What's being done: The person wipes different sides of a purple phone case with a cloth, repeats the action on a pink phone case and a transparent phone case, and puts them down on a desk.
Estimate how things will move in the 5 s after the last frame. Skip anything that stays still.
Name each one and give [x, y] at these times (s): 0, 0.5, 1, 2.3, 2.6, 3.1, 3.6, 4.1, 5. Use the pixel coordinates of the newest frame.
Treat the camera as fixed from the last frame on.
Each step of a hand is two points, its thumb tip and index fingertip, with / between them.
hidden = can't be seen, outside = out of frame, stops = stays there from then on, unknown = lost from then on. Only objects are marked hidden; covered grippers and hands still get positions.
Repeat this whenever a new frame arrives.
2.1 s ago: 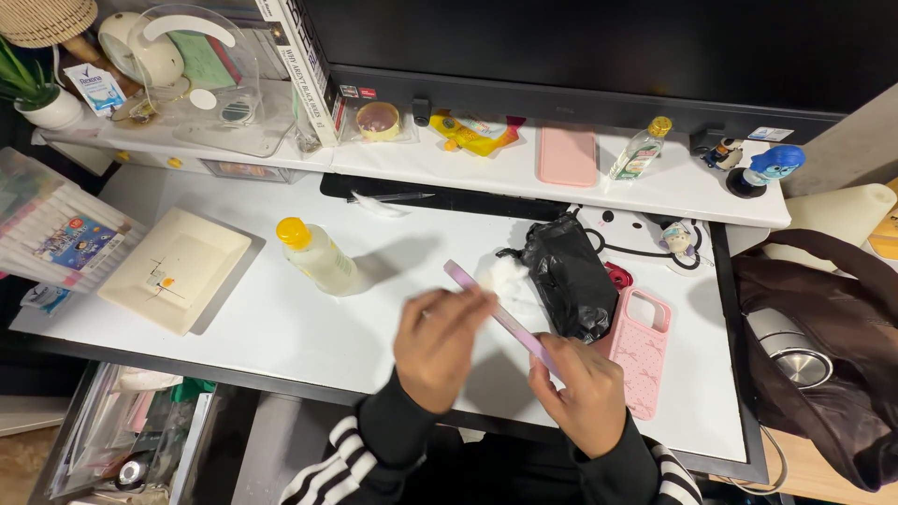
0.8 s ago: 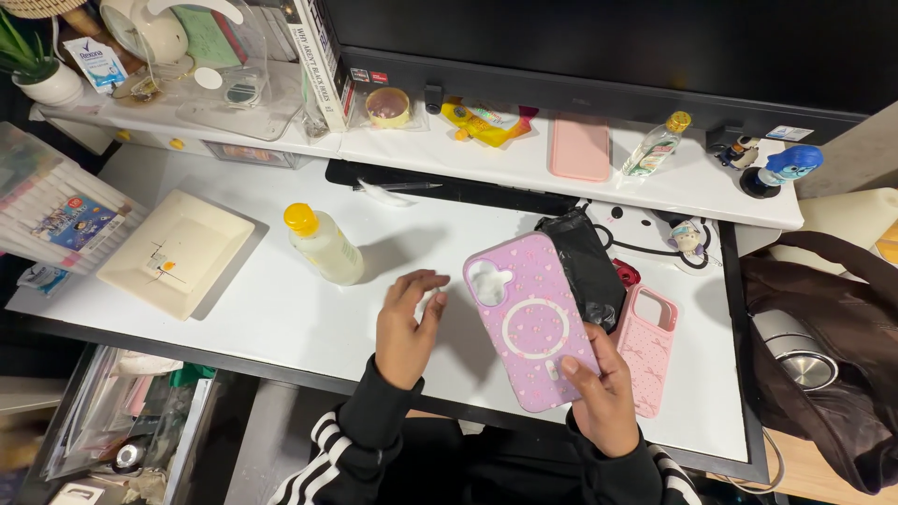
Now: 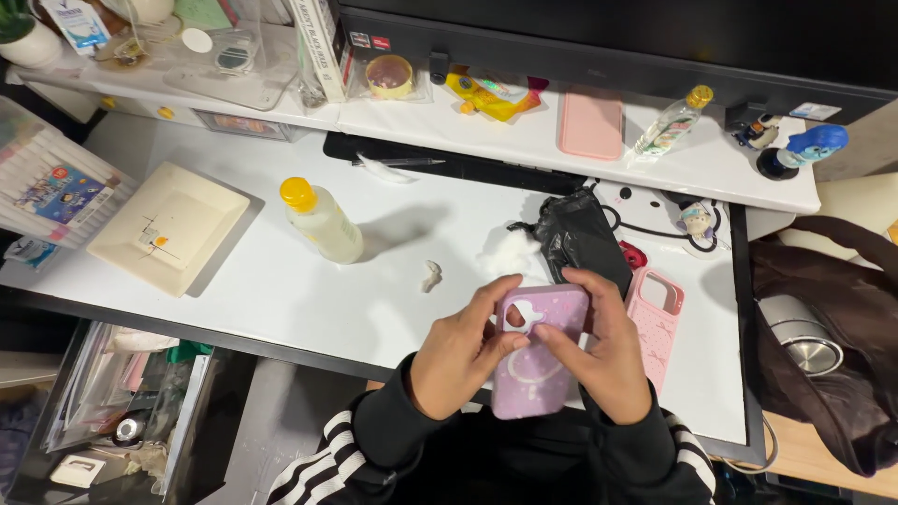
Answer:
transparent patterned phone case shell: [537, 351] [520, 328] [519, 330] [522, 312] [520, 322] [525, 317] [518, 318] [496, 314] [470, 297]
purple silicone phone case insert: [537, 351] [520, 328] [519, 330] [522, 312] [520, 322] [525, 317] [518, 318] [496, 314] [470, 297]
left hand: [529, 341]/[515, 278] [507, 313]/[489, 290] [503, 314]/[505, 312] [512, 292]/[506, 273] [515, 311]/[499, 297] [511, 311]/[502, 297] [532, 321]/[490, 315] [545, 338]/[502, 313] [531, 341]/[506, 323]
right hand: [543, 331]/[566, 278] [518, 316]/[545, 290] [514, 326]/[538, 306] [528, 294]/[543, 277] [523, 314]/[551, 281] [523, 304]/[548, 281] [536, 326]/[542, 298] [541, 333]/[552, 321] [528, 344]/[541, 335]

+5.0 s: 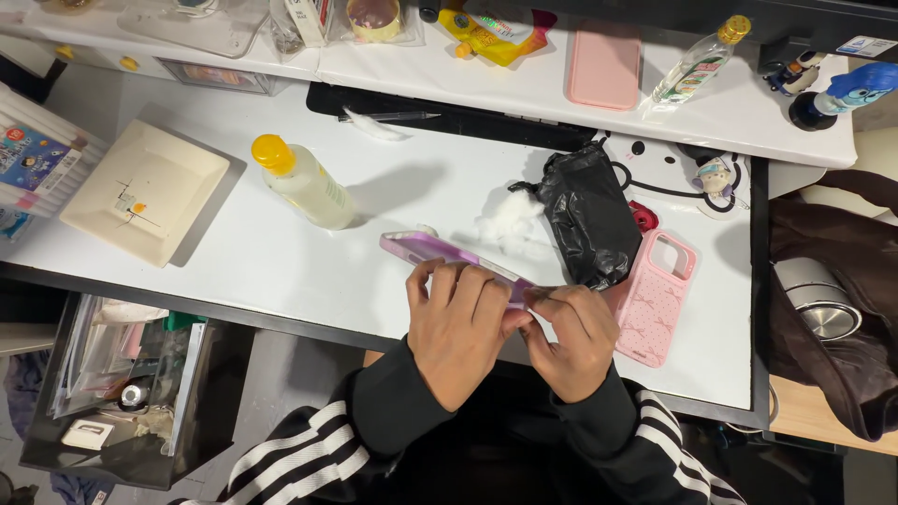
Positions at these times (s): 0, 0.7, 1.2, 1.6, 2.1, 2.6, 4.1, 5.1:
transparent patterned phone case shell: [460, 264] [450, 273] [466, 263] [458, 268] [459, 259] [476, 261] [516, 361] [406, 326]
purple silicone phone case insert: [460, 264] [450, 273] [466, 263] [458, 268] [459, 259] [476, 261] [516, 361] [577, 234]
left hand: [526, 311]/[500, 292] [492, 285]/[486, 270] [502, 267]/[500, 254] [494, 281]/[498, 257] [519, 287]/[501, 271] [509, 290]/[515, 265] [509, 335]/[532, 334] [321, 247]/[409, 246]
right hand: [523, 311]/[537, 302] [509, 292]/[526, 283] [522, 280]/[541, 276] [516, 278]/[539, 274] [517, 287]/[534, 279] [517, 306]/[541, 260] [535, 334]/[542, 302] [637, 246]/[638, 229]

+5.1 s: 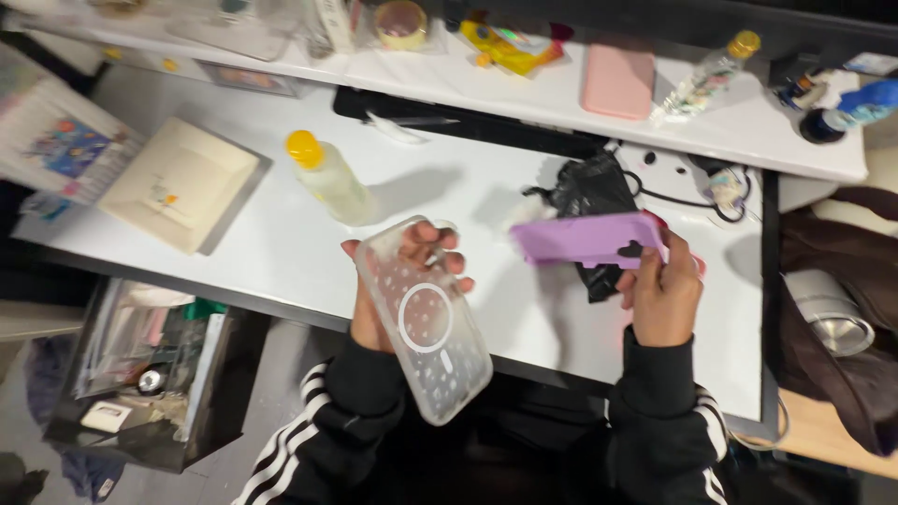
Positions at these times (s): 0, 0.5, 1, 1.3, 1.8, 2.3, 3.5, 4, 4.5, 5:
transparent patterned phone case shell: [424, 320] [427, 305] [576, 292] [597, 290] [580, 279] [576, 269] [607, 266] [609, 285] [584, 307] [627, 305]
small used cotton wad: [448, 231] [448, 231] [448, 231] [448, 231] [448, 231] [448, 231] [448, 231] [445, 235] [586, 226] [560, 327]
left hand: [344, 241]/[429, 242] [335, 241]/[464, 206] [512, 298]/[507, 241] [531, 328]/[534, 287] [520, 311]/[530, 285] [519, 310]/[522, 281] [576, 348]/[570, 314] [446, 255]/[447, 246] [562, 265]/[584, 235] [541, 346]/[557, 333]
right hand: [649, 253]/[649, 236] [640, 274]/[676, 231] [584, 310]/[557, 262] [602, 302]/[575, 261] [597, 342]/[577, 282] [599, 319]/[591, 278] [628, 316]/[622, 229] [684, 280]/[609, 228] [654, 319]/[589, 258] [703, 323]/[645, 248]

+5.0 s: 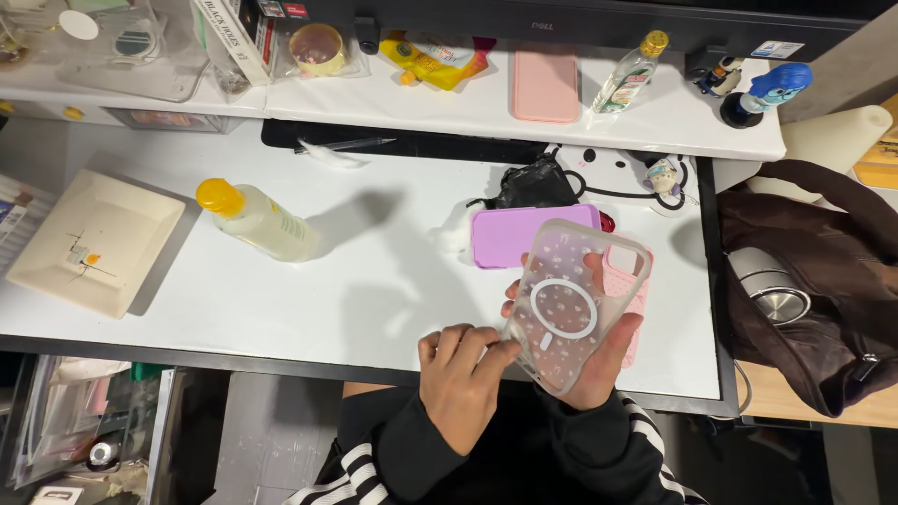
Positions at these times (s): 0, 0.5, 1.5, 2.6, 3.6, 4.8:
transparent patterned phone case shell: [575, 306] [561, 324] [594, 341] [591, 343] [586, 330] [563, 295]
left hand: [499, 358]/[512, 343] [544, 365]/[544, 349] [565, 376]/[551, 366] [564, 379]/[550, 368] [560, 366]/[546, 358] [549, 380]/[560, 358]
right hand: [645, 316]/[587, 247] [626, 373]/[550, 276] [650, 415]/[606, 288] [662, 402]/[623, 283] [669, 391]/[631, 281] [627, 296]/[557, 247]

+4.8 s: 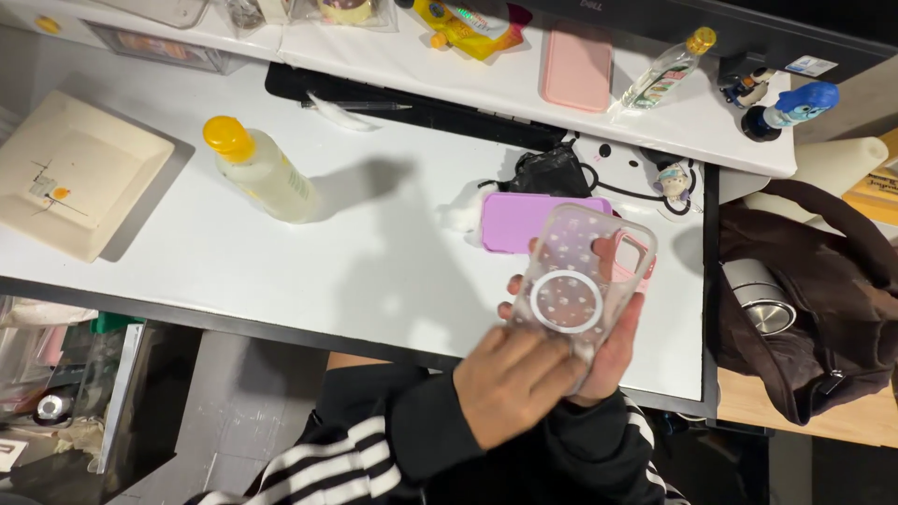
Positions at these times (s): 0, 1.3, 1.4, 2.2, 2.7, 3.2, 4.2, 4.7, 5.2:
transparent patterned phone case shell: [579, 292] [703, 298] [694, 293] [603, 264] [620, 280] [586, 286] [587, 294] [533, 316] [524, 329]
purple silicone phone case insert: [540, 223] [556, 214] [560, 176] [518, 373] [519, 310] [502, 261] [570, 293] [526, 326] [520, 333]
left hand: [564, 378]/[579, 356] [506, 232]/[515, 212] [498, 218]/[496, 204] [447, 345]/[460, 348] [451, 327]/[460, 322] [455, 330]/[458, 307] [536, 382]/[537, 348] [500, 347]/[479, 306] [491, 345]/[483, 315]
right hand: [648, 299]/[577, 242] [779, 319]/[735, 245] [767, 315]/[724, 245] [675, 277]/[612, 213] [675, 305]/[621, 224] [636, 316]/[604, 241] [596, 335]/[592, 247] [567, 311]/[518, 287] [582, 291]/[565, 269]

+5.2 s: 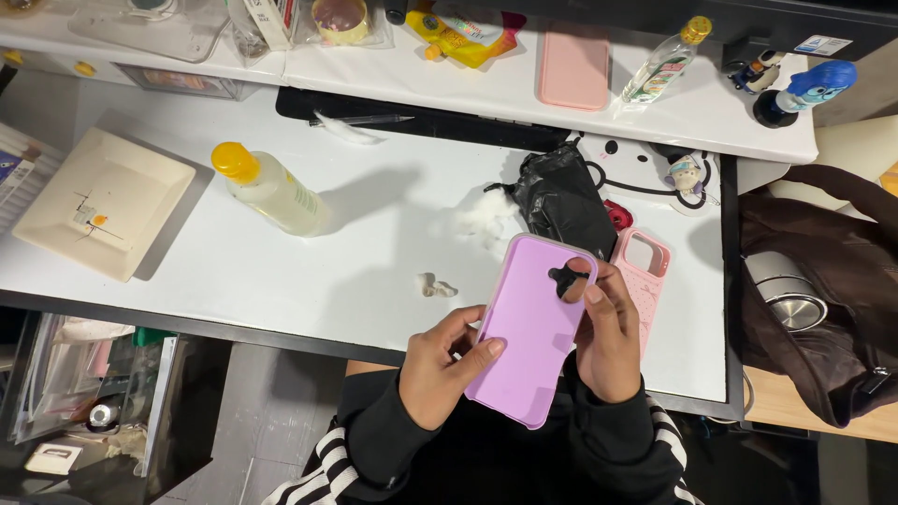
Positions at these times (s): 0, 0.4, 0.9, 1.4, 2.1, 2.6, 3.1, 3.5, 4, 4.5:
transparent patterned phone case shell: [535, 327] [544, 309] [506, 277] [502, 272] [515, 256] [502, 251] [493, 324] [496, 333] [490, 332] [510, 356]
purple silicone phone case insert: [532, 331] [541, 315] [506, 278] [502, 273] [517, 258] [501, 252] [492, 335] [494, 340] [490, 342] [513, 360]
left hand: [500, 344]/[494, 314] [502, 359]/[490, 317] [471, 318]/[462, 313] [478, 319]/[464, 318] [484, 319]/[471, 297] [464, 307]/[421, 252] [446, 333]/[437, 300] [450, 338]/[446, 320] [411, 322]/[419, 301] [511, 373]/[492, 314]
right hand: [592, 287]/[576, 266] [599, 284]/[593, 264] [507, 341]/[506, 310] [511, 315]/[513, 327] [508, 304]/[511, 279] [534, 285]/[530, 263] [555, 342]/[558, 319] [556, 340]/[568, 323] [550, 350]/[557, 324] [549, 365]/[546, 338]

